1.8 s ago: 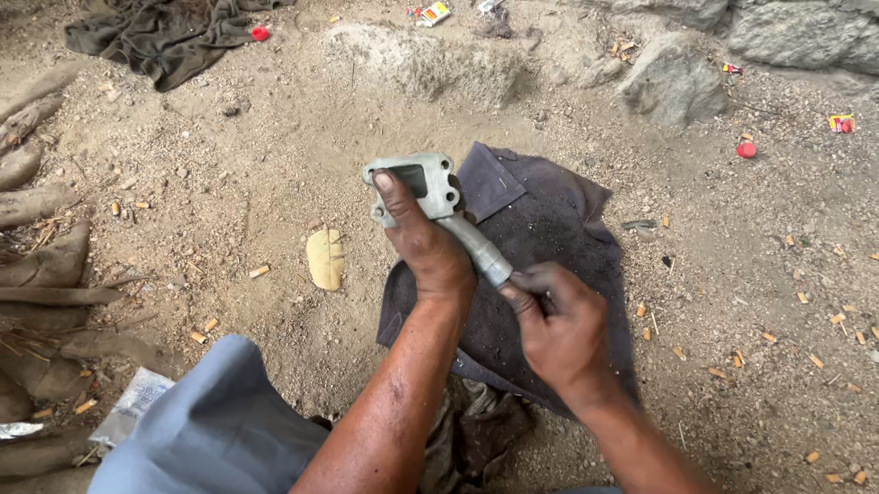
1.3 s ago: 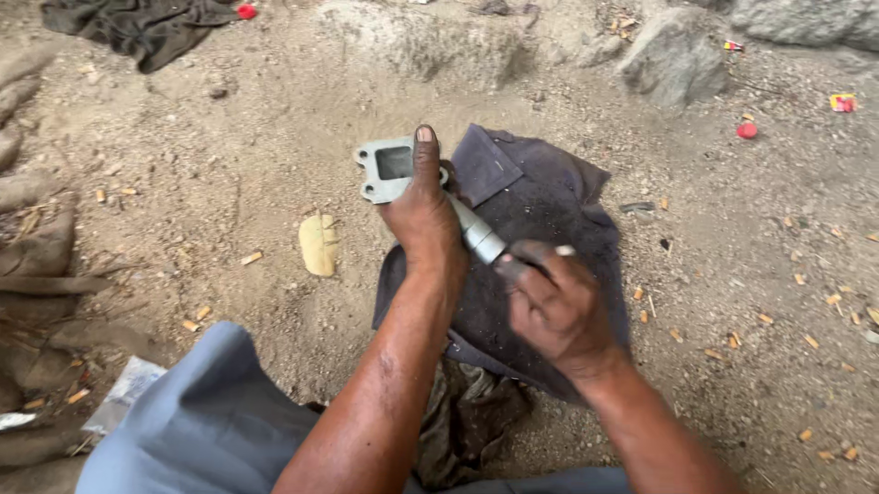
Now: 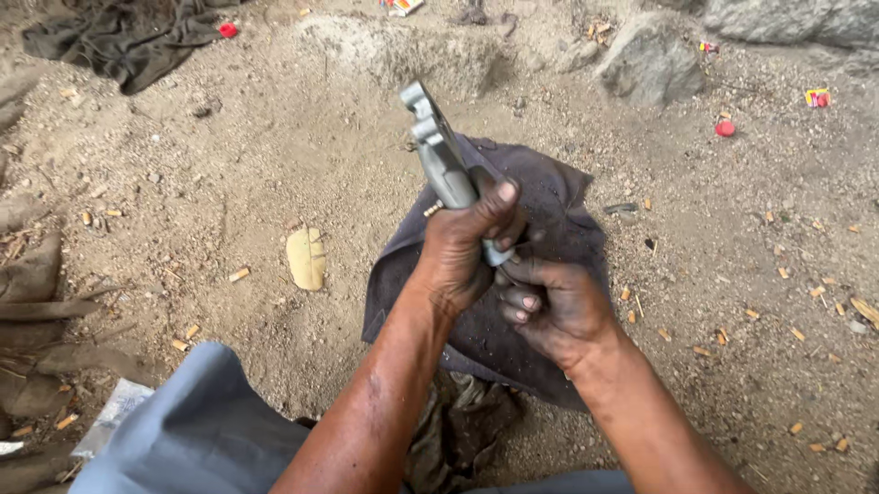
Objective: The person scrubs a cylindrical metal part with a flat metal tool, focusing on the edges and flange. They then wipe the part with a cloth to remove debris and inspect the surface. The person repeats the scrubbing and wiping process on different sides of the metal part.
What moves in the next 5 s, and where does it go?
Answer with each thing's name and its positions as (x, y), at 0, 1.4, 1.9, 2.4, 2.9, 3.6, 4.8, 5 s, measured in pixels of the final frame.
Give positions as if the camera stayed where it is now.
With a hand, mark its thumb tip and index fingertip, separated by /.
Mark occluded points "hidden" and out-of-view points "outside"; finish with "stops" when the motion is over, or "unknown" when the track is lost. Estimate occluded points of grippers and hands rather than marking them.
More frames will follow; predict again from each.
silver metal pipe with flange: (450, 178) (419, 158) (483, 182) (473, 181) (495, 198) (687, 188) (506, 242) (504, 245)
dirty gray-brown wiping rag: (461, 425) (437, 412) (533, 295) (528, 284) (527, 290) (492, 218) (449, 211) (435, 180)
left hand: (511, 186)/(492, 208) (394, 147)/(434, 180) (457, 165)/(492, 210) (433, 169)/(492, 208) (456, 177)/(517, 186) (457, 205)/(493, 183) (458, 151)/(463, 160) (417, 158)/(435, 159)
right hand: (508, 248)/(515, 251) (423, 396)/(438, 346) (597, 212)/(591, 207) (569, 208)/(544, 216) (575, 242)/(550, 207) (648, 204)/(628, 174) (517, 316)/(503, 294) (528, 307)/(514, 280)

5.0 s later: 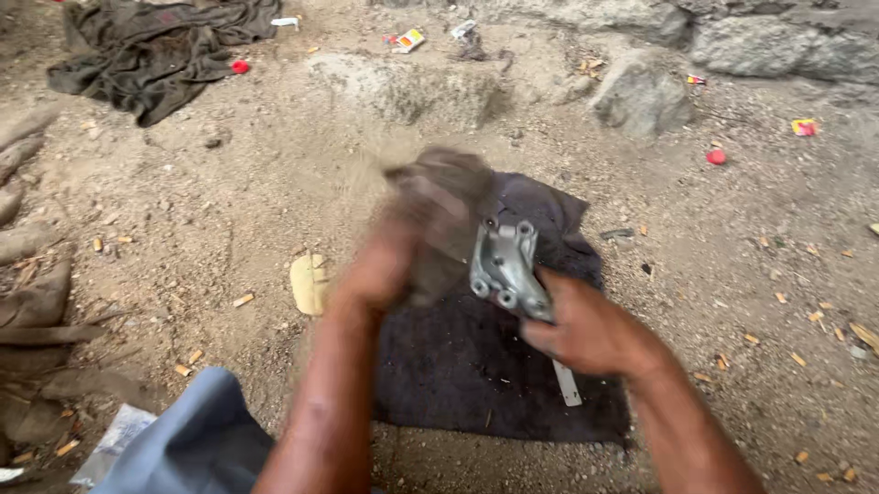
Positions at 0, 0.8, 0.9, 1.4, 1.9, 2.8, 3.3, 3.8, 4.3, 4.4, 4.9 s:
silver metal pipe with flange: (508, 272) (503, 294) (522, 292) (544, 301) (495, 293) (586, 208) (590, 197) (566, 218) (557, 267) (563, 271) (582, 264)
dirty gray-brown wiping rag: (442, 213) (429, 250) (438, 219) (504, 288) (437, 253) (497, 242) (506, 293) (487, 228) (481, 216) (483, 215) (513, 231)
left hand: (426, 190)/(443, 190) (437, 194)/(445, 179) (453, 210)/(465, 186) (518, 276)/(524, 261) (416, 190)/(407, 206) (463, 194)/(517, 224) (523, 220)/(528, 209) (531, 249)/(555, 206) (510, 254)/(532, 230) (523, 253)/(537, 234) (486, 183)/(511, 207)
right hand: (532, 333)/(518, 306) (556, 333)/(527, 290) (574, 335)/(546, 287) (575, 311)/(556, 294) (539, 305)/(515, 280) (597, 224)/(589, 221) (579, 230)/(605, 216) (574, 237)/(572, 237) (569, 242)/(552, 254) (575, 245)/(553, 253) (606, 237)/(571, 251)

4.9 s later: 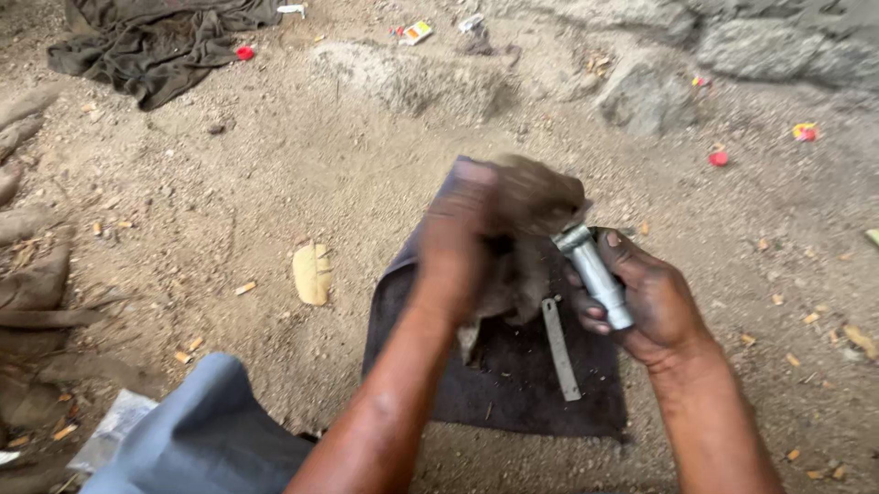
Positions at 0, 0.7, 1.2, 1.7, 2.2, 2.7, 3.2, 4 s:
silver metal pipe with flange: (585, 261) (615, 226) (538, 228) (576, 227) (463, 206) (490, 218) (519, 233) (474, 198)
dirty gray-brown wiping rag: (519, 226) (482, 218) (513, 269) (499, 277) (491, 293) (549, 201) (619, 252) (544, 230)
left hand: (494, 178)/(517, 202) (481, 195)/(484, 194) (564, 255)/(524, 208) (538, 313)/(542, 254) (428, 173)/(463, 159) (518, 216)/(539, 221) (547, 235)/(560, 234) (468, 200)/(467, 155)
right hand: (610, 234)/(575, 248) (655, 213)/(609, 211) (574, 247)/(551, 245) (639, 217)/(591, 228) (498, 281)/(489, 266) (533, 252)/(539, 221) (686, 210)/(670, 197) (511, 282)/(530, 250)

